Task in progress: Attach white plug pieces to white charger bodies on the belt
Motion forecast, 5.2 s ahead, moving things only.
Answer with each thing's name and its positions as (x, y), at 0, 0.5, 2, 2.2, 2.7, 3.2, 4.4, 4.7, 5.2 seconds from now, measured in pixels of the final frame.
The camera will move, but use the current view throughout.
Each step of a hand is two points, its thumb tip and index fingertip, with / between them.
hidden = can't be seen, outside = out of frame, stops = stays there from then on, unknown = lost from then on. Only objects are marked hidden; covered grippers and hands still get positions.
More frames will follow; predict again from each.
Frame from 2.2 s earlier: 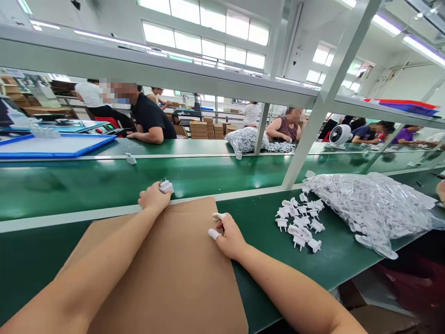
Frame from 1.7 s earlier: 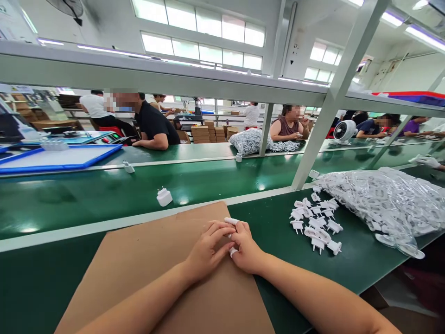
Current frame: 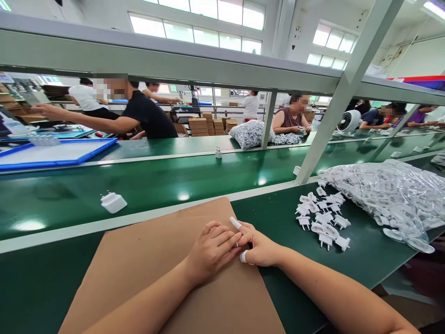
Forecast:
white charger body: (296, 171) (296, 171) (296, 171) (296, 171) (296, 171) (296, 171) (231, 240) (216, 242) (226, 240)
white two-pin plug piece: hidden hidden hidden hidden (273, 207) (279, 208) (225, 238) (211, 242) (229, 236)
left hand: (238, 243)/(241, 240) (234, 242)/(238, 239) (232, 238)/(234, 230) (231, 237)/(234, 231) (231, 235)/(234, 235) (241, 192)/(238, 179) (245, 240)/(240, 235) stops
right hand: (244, 260)/(242, 260) (246, 258)/(237, 259) (291, 207)/(289, 198) (299, 213)/(290, 206) (260, 208)/(259, 203) (261, 210)/(257, 207) (244, 222)/(240, 215) (248, 228)/(238, 227) (250, 233)/(239, 230)

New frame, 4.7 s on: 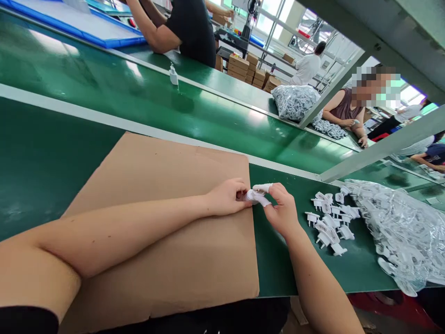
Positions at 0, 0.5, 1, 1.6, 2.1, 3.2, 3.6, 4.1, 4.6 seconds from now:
white charger body: (247, 197) (289, 209) (245, 140) hidden hidden hidden hidden hidden hidden
white two-pin plug piece: (252, 195) (289, 205) (246, 133) (68, 14) stops
left hand: (255, 204)/(245, 201) (254, 205)/(248, 202) (234, 143)/(229, 139) (251, 183)/(252, 167) (253, 195)/(265, 184) (255, 191)/(255, 192) (255, 190)/(252, 192) (255, 195)/(259, 195) (252, 197)/(256, 196)
right hand: (262, 197)/(253, 192) (260, 202)/(252, 194) (268, 181)/(266, 174) (272, 180)/(263, 181) (262, 190)/(250, 200) (261, 189)/(247, 191) (264, 186)/(248, 189) (258, 192)/(242, 199) (256, 194)/(247, 209)

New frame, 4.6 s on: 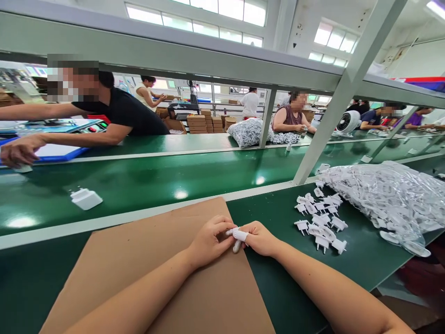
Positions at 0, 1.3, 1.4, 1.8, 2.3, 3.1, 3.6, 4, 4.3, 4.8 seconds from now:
white charger body: hidden hidden hidden hidden hidden (306, 183) (306, 183) (306, 183) (306, 183) (275, 183)
white two-pin plug piece: hidden hidden hidden hidden hidden (245, 234) (247, 248) (244, 249) (248, 240) (250, 219)
left hand: (234, 234)/(239, 232) (234, 234)/(240, 231) (234, 234)/(239, 236) (236, 236)/(223, 248) (238, 234)/(221, 246) (239, 231)/(229, 237) (245, 197)/(239, 199) (263, 181)/(258, 177) (267, 184)/(265, 168) (254, 179)/(252, 174)
right hand: (232, 232)/(234, 251) (231, 231)/(241, 244) (230, 233)/(243, 245) (242, 219)/(242, 227) (289, 206)/(290, 200) (244, 226)/(236, 222) (244, 242)/(232, 240) (246, 253)/(236, 247) (255, 242)/(247, 241) (252, 226)/(246, 218)

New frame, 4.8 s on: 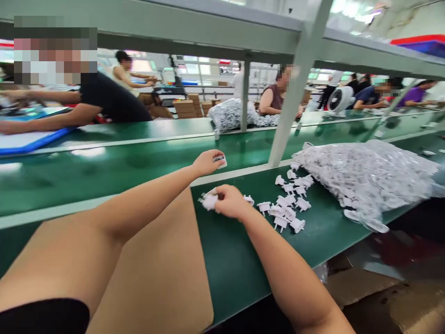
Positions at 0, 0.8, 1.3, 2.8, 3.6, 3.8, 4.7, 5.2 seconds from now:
white charger body: (220, 161) (73, 255) (40, 262) (10, 193) stops
white two-pin plug piece: (209, 201) (99, 239) (23, 264) outside stops
white two-pin plug piece: (248, 199) hidden hidden (194, 203) (163, 205) (163, 204) (144, 206) (161, 216)
left hand: (223, 162)/(223, 157) (179, 229)/(175, 224) (178, 228)/(174, 227) (186, 210)/(187, 197) (186, 212)/(188, 212) (184, 209)/(190, 211) (175, 209)/(180, 214) (170, 213)/(170, 218)
right hand: (209, 208)/(204, 201) (174, 215)/(179, 205) (176, 217)/(174, 217) (201, 204)/(199, 199) (182, 209)/(196, 205) (184, 206)/(198, 205) (176, 217)/(193, 206) (187, 218)/(185, 220)

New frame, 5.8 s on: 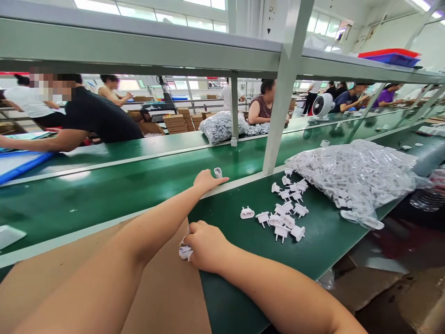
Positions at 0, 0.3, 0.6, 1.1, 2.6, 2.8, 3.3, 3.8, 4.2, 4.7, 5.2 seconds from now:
white charger body: (218, 173) (212, 174) (140, 222) outside (123, 197) hidden hidden hidden hidden hidden hidden
white two-pin plug piece: (185, 251) (186, 250) (176, 229) outside (118, 192) hidden hidden hidden hidden hidden hidden
left hand: (227, 179)/(214, 176) (218, 178)/(216, 177) (192, 211)/(192, 207) (178, 249)/(179, 248) (142, 195)/(120, 187) (169, 224)/(172, 208) (176, 243)/(186, 236) (181, 247)/(179, 246) (179, 239)/(184, 241) (174, 231)/(180, 227) (173, 231)/(178, 234)
right hand: (189, 254)/(186, 249) (195, 250)/(188, 247) (197, 221)/(197, 217) (182, 237)/(169, 237) (177, 226)/(180, 239) (185, 224)/(184, 242) (179, 243)/(177, 256) (175, 250)/(184, 264) (171, 254)/(179, 257) (175, 256)/(172, 230) (173, 257)/(171, 233)

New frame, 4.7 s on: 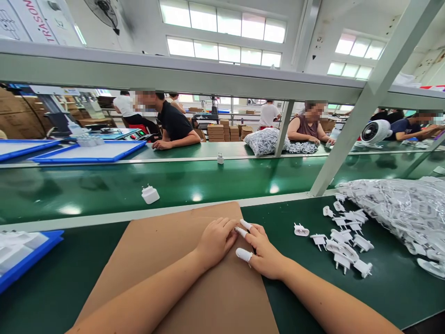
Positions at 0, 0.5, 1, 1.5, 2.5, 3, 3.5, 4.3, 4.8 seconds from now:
white two-pin plug piece: (301, 230) (301, 230) (301, 230) (301, 230) (276, 214) (278, 214) (269, 227) (258, 237) (267, 230)
white charger body: (352, 178) (352, 178) (352, 178) (352, 178) (352, 178) (352, 178) (352, 178) (352, 178) (262, 185)
left hand: (233, 231)/(238, 228) (233, 231)/(236, 235) (236, 231)/(231, 240) (234, 231)/(233, 239) (235, 230)/(240, 229) (236, 231)/(239, 232) (236, 231)/(239, 234) (239, 225)/(240, 225) (262, 189)/(250, 183)
right hand: (237, 254)/(233, 229) (237, 254)/(233, 232) (239, 254)/(234, 234) (239, 255)/(234, 232) (270, 217)/(270, 210) (277, 210)/(272, 209) (270, 214)/(265, 213) (263, 241)/(250, 229) (269, 235)/(262, 219)

